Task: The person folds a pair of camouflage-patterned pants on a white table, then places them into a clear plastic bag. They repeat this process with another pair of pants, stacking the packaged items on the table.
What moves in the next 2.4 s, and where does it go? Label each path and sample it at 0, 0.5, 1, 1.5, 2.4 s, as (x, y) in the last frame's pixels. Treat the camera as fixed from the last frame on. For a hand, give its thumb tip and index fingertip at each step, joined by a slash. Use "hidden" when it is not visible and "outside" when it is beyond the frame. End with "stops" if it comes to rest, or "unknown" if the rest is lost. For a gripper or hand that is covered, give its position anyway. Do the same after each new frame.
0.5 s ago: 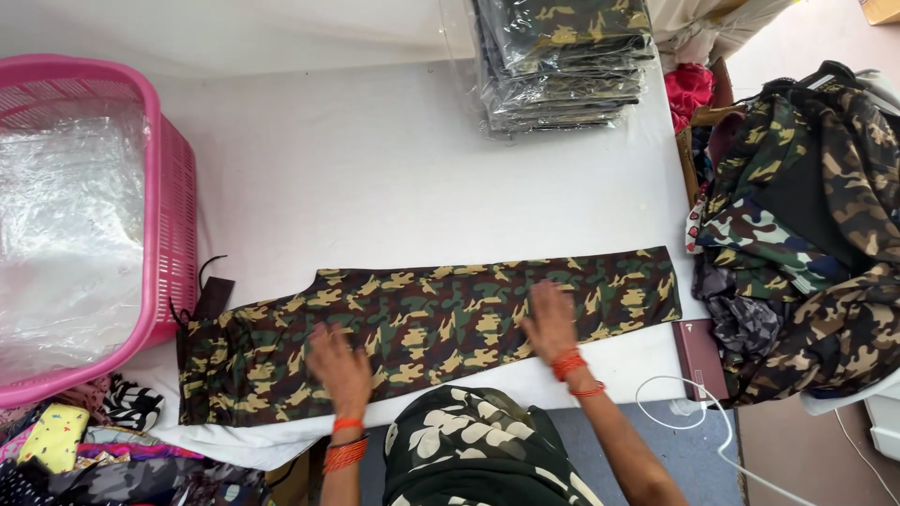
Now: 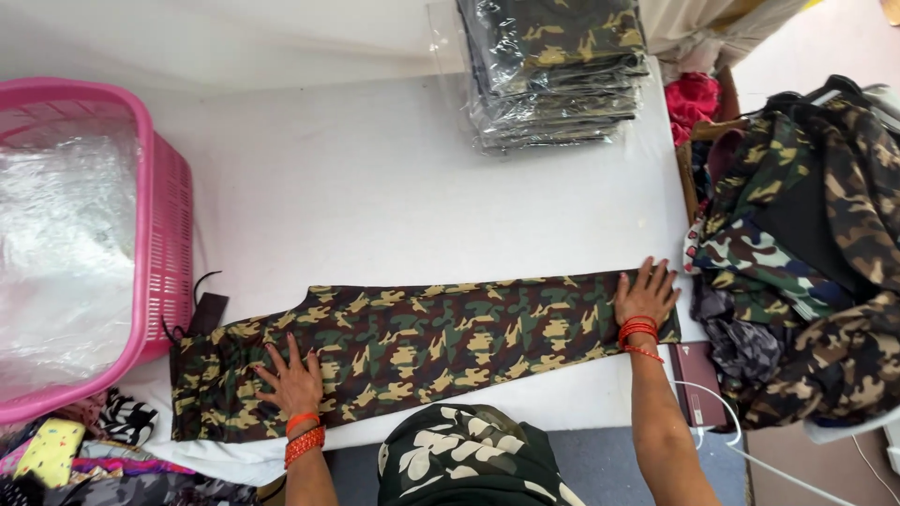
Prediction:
left hand: (313, 352)/(290, 335) (279, 360)/(254, 347) (225, 408)/(198, 437) (223, 416)/(207, 429) (178, 400)/(153, 406)
right hand: (621, 274)/(649, 253) (625, 284)/(651, 257) (628, 358)/(635, 332) (655, 347)/(643, 330) (657, 334)/(653, 319)

